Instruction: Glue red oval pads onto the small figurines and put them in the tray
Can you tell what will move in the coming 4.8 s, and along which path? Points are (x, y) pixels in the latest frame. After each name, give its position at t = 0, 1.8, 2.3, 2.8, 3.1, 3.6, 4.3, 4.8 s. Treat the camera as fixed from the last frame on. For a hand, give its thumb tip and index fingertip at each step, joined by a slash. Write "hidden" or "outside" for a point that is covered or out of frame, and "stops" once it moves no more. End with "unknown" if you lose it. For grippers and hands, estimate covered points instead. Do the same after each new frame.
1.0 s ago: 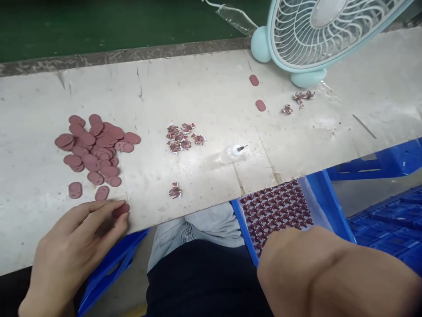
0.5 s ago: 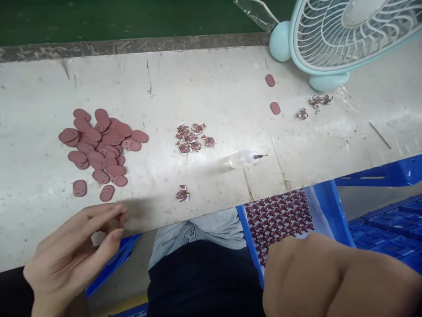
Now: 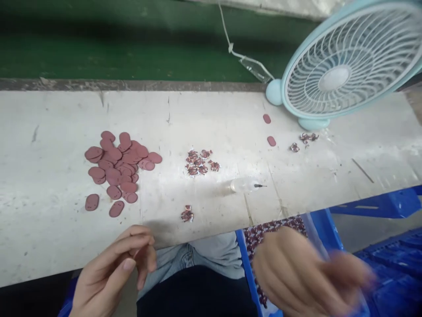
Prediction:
clear plastic glue bottle: (243, 186) hidden hidden (236, 260) (249, 189) (252, 185) stops
red oval pad: hidden (180, 250) (180, 250) (177, 250) (163, 242) (134, 248) (169, 248) (177, 247)
small dark red figurine: (187, 213) (187, 213) (187, 213) (187, 213) (187, 213) (187, 213) (179, 241) (186, 243)
left hand: (133, 260)/(146, 242) (171, 255)/(186, 234) (171, 253)/(188, 235) (168, 253)/(184, 235) (154, 246)/(163, 225) (129, 256)/(133, 235) (167, 258)/(165, 241) (177, 255)/(176, 256)

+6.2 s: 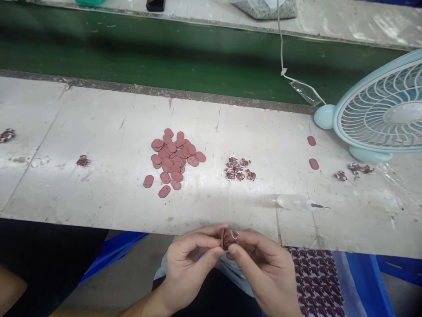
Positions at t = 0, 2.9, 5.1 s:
red oval pad: (164, 191) (217, 233) (238, 235)
left hand: (219, 247)/(224, 248) (220, 234)/(223, 222) (236, 233)/(243, 223)
right hand: (231, 246)/(230, 238) (333, 273)/(280, 256) unknown

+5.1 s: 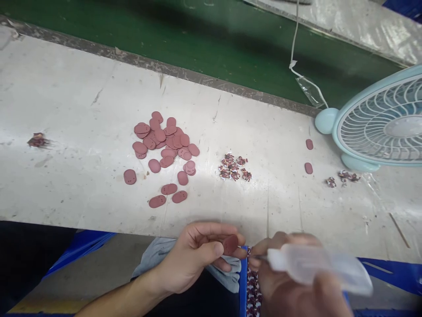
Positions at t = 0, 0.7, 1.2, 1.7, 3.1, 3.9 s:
red oval pad: (229, 245) (205, 234) (190, 235) (193, 241) (222, 251) (220, 254)
small dark red figurine: hidden hidden (243, 199) (247, 212) (230, 249) (229, 250)
bunch of small dark red figurines: (233, 168) (231, 167) (224, 190) stops
left hand: (229, 244)/(236, 230) (202, 229)/(211, 220) (187, 230)/(199, 220) (191, 238)/(202, 226) (219, 251)/(219, 260) (215, 256)/(217, 262)

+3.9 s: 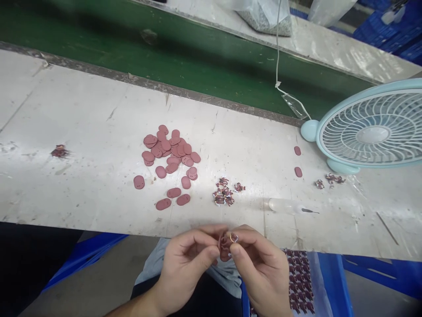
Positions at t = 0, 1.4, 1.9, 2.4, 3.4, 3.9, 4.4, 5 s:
clear plastic glue bottle: (286, 207) (286, 207) (286, 207) (286, 207) hidden hidden (304, 264) (293, 211)
red oval pad: (183, 200) hidden hidden (220, 242) (240, 246) (238, 246) (237, 246) (221, 240)
small dark red figurine: (230, 240) outside outside hidden hidden hidden hidden hidden
right hand: (232, 243)/(230, 241) outside outside (317, 259)/(269, 242) unknown

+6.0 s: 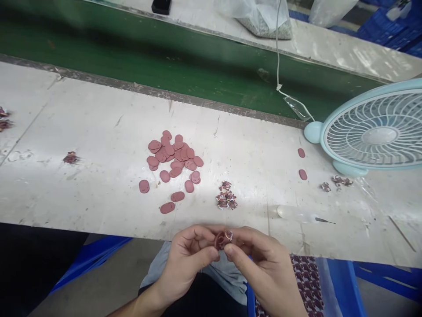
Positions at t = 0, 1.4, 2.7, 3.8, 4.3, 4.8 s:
red oval pad: (167, 208) (167, 208) (167, 208) hidden hidden (191, 242)
small dark red figurine: (227, 238) (230, 241) (229, 240) outside outside hidden
left hand: (218, 248)/(214, 244) (222, 254)/(221, 252) (220, 252)/(217, 252) unknown
right hand: (225, 247)/(222, 235) (230, 245)/(228, 240) (227, 245)/(228, 245) outside outside (288, 285)/(273, 279)

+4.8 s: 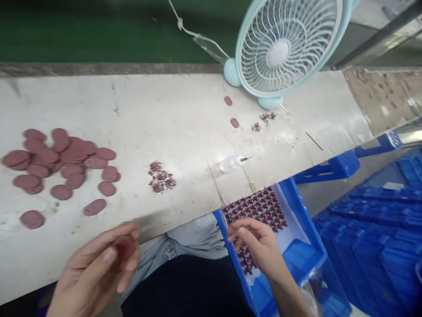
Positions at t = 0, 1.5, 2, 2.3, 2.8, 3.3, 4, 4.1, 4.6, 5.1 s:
clear plastic glue bottle: (230, 164) hidden (201, 236) (199, 240) (216, 169) (192, 171) stops
red oval pad: (125, 247) (121, 245) (118, 244) (117, 244) (103, 247) (66, 253) (86, 262) (88, 262) (100, 255) (101, 254)
small dark red figurine: (170, 183) (170, 183) (170, 183) (170, 183) (170, 183) (172, 184) (152, 235) (153, 235) (160, 233) (160, 231)
left hand: (117, 246)/(124, 229) (150, 248)/(147, 227) (150, 245)/(148, 225) (149, 243)/(147, 224) (136, 242)/(137, 225) (101, 243)/(106, 225) (133, 256)/(124, 239) (135, 255)/(125, 240) (144, 252)/(141, 251) (144, 252)/(139, 253)

